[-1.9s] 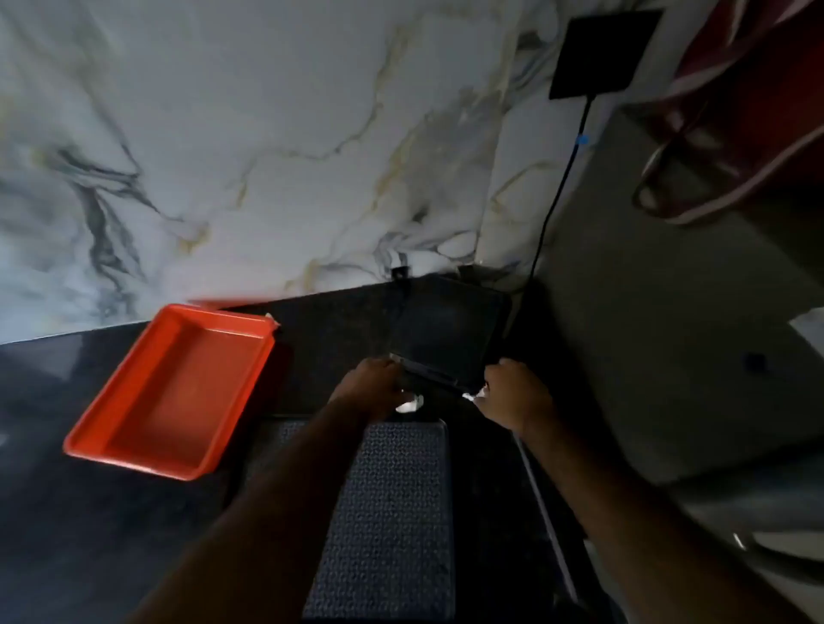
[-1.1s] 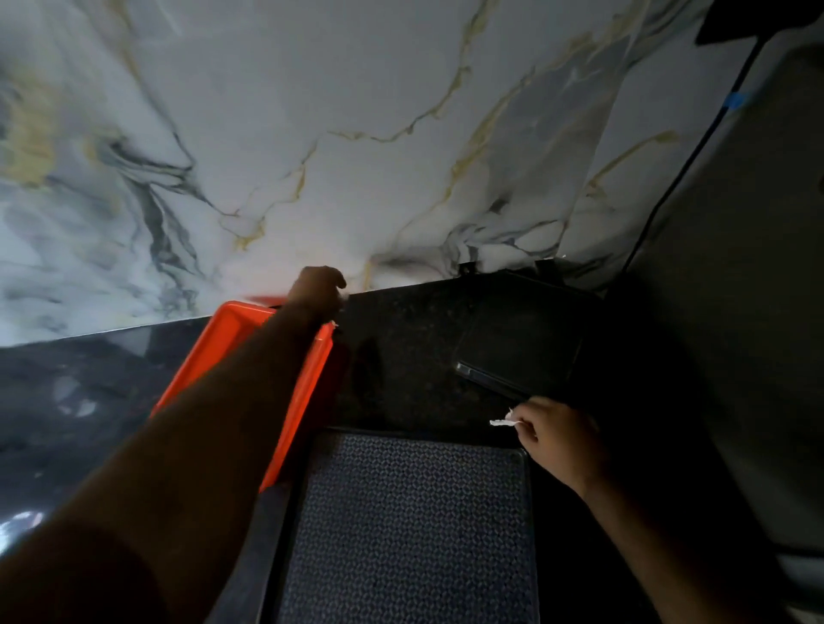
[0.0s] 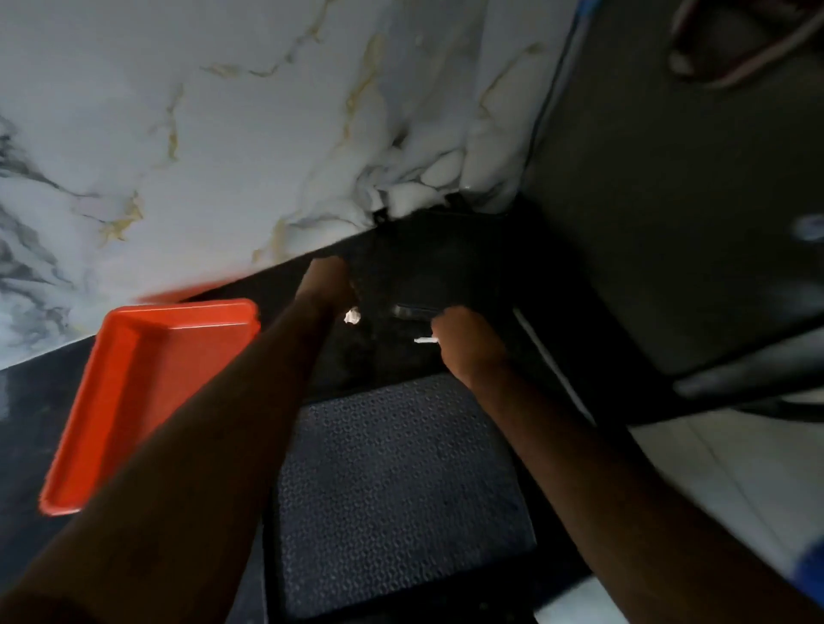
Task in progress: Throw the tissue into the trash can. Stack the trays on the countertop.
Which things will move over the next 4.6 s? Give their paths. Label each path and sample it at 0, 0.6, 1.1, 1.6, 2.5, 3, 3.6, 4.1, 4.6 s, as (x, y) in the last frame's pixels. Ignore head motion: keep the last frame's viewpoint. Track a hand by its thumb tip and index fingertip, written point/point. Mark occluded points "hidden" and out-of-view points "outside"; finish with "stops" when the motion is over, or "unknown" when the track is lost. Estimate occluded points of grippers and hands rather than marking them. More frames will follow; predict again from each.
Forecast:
crumpled white tissue: (353, 315) (741, 503) (662, 539) (626, 524) hidden hidden hidden hidden hidden
twisted white tissue: (426, 340) (764, 500) (685, 542) (660, 524) hidden hidden hidden hidden hidden
large black textured tray: (399, 495) (399, 495) (399, 495) (399, 495) (399, 495) (399, 495) (395, 485) (396, 499) (416, 543)
orange plastic tray: (148, 392) (148, 392) (148, 392) (148, 392) (148, 392) (148, 392) (148, 392) (148, 392) (174, 399)
left hand: (351, 294)/(343, 294) (752, 489)/(741, 489) (668, 527)/(666, 525) (619, 521)/(618, 516) (786, 464)/(712, 384) (430, 486)/(348, 430) outside (214, 590)/outside (149, 493)/(142, 499)
right hand: (440, 331)/(437, 331) (804, 521)/(781, 508) (698, 557)/(690, 551) (655, 544)/(652, 532) (809, 492)/outside (532, 467)/(536, 378) (526, 482)/(510, 450) (413, 457)/(431, 397) (227, 422)/(246, 393)

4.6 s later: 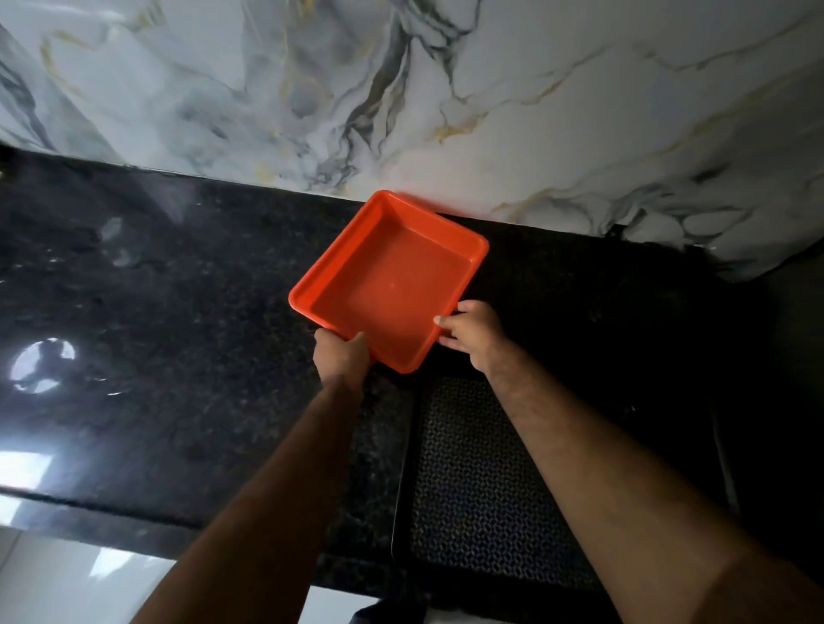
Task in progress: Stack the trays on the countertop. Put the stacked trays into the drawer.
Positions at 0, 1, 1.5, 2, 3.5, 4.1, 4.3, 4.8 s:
orange plastic tray: (390, 280) (512, 461) (516, 487) (526, 491) stops
small black tray: (644, 302) (644, 302) (644, 302) (656, 308) (523, 473) (523, 476) (524, 485) (524, 485)
left hand: (364, 336)/(346, 337) (432, 479)/(433, 460) (442, 459)/(416, 447) (698, 371)/(657, 373) (451, 481)/(446, 461) (494, 524)/(455, 487) (502, 525)/(467, 473) outside/(367, 598)
right hand: (436, 322)/(449, 309) (635, 518)/(661, 547) (625, 514)/(661, 562) (732, 317)/(743, 307) (637, 537)/(636, 511) (547, 546)/(577, 525) (557, 563)/(577, 527) outside

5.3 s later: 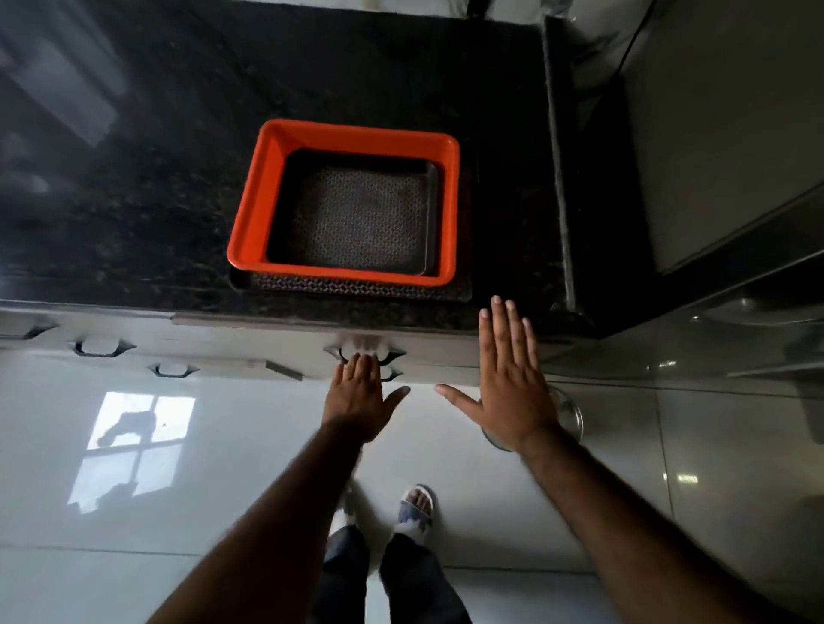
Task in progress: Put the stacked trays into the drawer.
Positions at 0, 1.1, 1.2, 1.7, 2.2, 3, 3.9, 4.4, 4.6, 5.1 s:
large black textured tray: (350, 287) (350, 287) (350, 287) (350, 287) (358, 296) (337, 609) (389, 474) (397, 460) (399, 459) (395, 468)
orange plastic tray: (350, 206) (350, 206) (350, 206) (350, 206) (353, 207) (333, 497) (389, 402) (400, 399) (401, 396) (398, 380)
small black tray: (355, 215) (355, 215) (355, 215) (355, 215) (359, 212) (337, 504) (392, 397) (401, 391) (402, 391) (400, 399)
wire basket drawer with black handle: (364, 350) (364, 471) stops
left hand: (407, 388)/(369, 356) (281, 582)/(246, 502) (277, 610)/(241, 528) (207, 278)/(177, 250) (241, 237)/(247, 229) (150, 555)/(173, 538) (287, 422)/(291, 429) (314, 401)/(313, 413) (325, 398)/(320, 417) (261, 420)/(239, 420)
right hand: (440, 384)/(489, 313) (424, 623)/(489, 530) outside/(487, 557) (471, 306)/(510, 270) (470, 242)/(481, 226) (495, 520)/(505, 488) (498, 414)/(490, 411) (480, 394)/(480, 413) (479, 386)/(476, 408) (531, 423)/(531, 453)

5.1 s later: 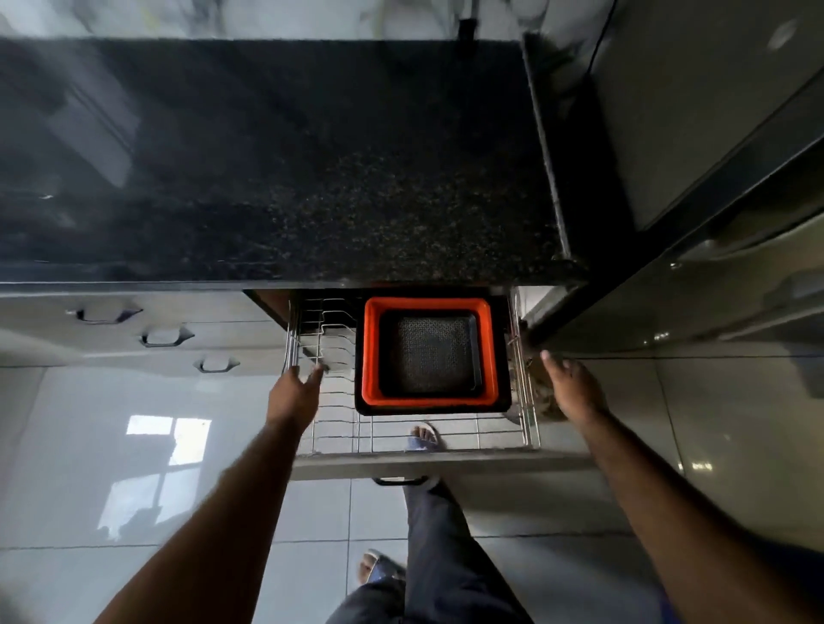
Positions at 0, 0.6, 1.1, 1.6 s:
wire basket drawer with black handle: (409, 418) (401, 424) (403, 345) (398, 301)
left hand: (324, 365)/(302, 372) (231, 433)/(261, 450) (251, 321)/(286, 345) (273, 236)/(310, 252)
right hand: (544, 348)/(547, 378) (592, 419)/(567, 427) (569, 312)/(554, 323) (538, 233)/(515, 274)

